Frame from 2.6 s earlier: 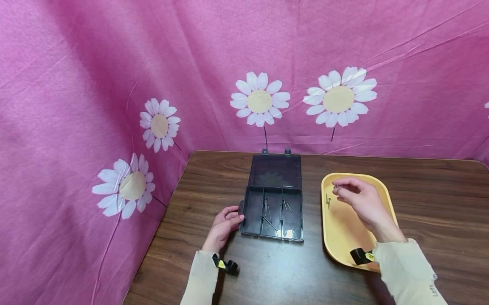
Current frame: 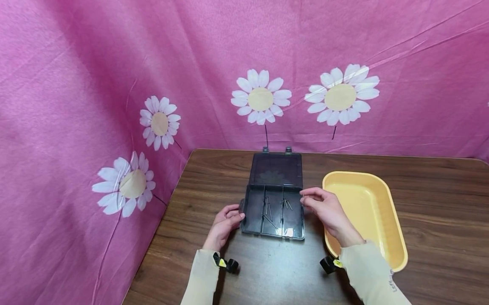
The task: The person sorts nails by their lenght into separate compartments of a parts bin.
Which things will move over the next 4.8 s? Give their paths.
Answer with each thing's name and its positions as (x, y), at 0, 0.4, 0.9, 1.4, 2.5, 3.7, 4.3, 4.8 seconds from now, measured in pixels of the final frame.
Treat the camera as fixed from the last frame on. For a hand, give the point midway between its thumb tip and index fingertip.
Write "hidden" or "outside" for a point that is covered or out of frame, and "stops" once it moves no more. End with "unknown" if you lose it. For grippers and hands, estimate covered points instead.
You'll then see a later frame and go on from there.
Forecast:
short metal nail: (303, 197) (299, 200) (298, 202) (297, 204) (294, 208) (290, 223) stops
right hand: (307, 198) (306, 201) (305, 202) (303, 204) (301, 210) (306, 205) (326, 187) (340, 187)

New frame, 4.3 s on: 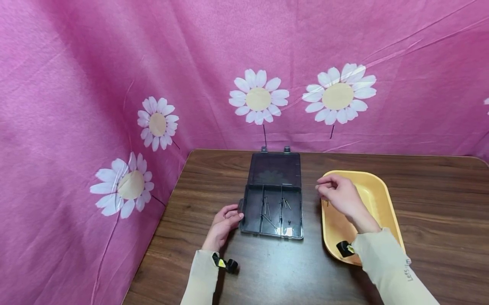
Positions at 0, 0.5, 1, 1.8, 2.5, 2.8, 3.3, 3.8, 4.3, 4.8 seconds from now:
right hand: (324, 186) (338, 186) (338, 195) (336, 202) (337, 206) (337, 207) (337, 207) (337, 205) (337, 199) (337, 194)

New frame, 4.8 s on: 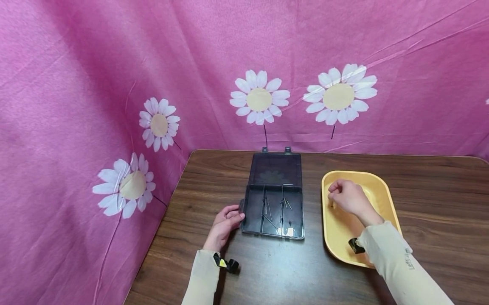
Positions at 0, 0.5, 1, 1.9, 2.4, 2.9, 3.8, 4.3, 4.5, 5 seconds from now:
short metal nail: (329, 193) (327, 189) (321, 188) (308, 196) (302, 200) (300, 203) (293, 225) stops
right hand: (337, 195) (335, 190) (328, 189) (316, 198) (309, 201) (306, 205) (322, 193) (334, 190) (336, 192) (339, 203)

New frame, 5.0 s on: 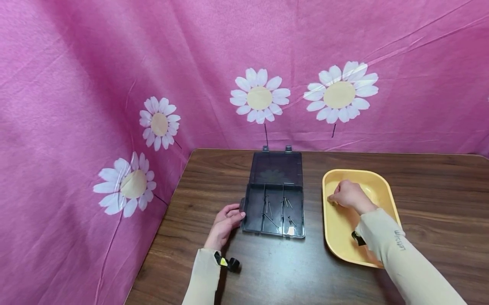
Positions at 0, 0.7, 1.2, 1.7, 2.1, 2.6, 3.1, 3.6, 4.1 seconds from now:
short metal nail: (332, 202) (332, 203) (332, 203) (332, 199) (334, 196) (334, 193) (330, 190) (321, 191) (306, 198)
right hand: (340, 202) (342, 204) (344, 204) (342, 200) (342, 195) (342, 190) (337, 187) (328, 191) (314, 200)

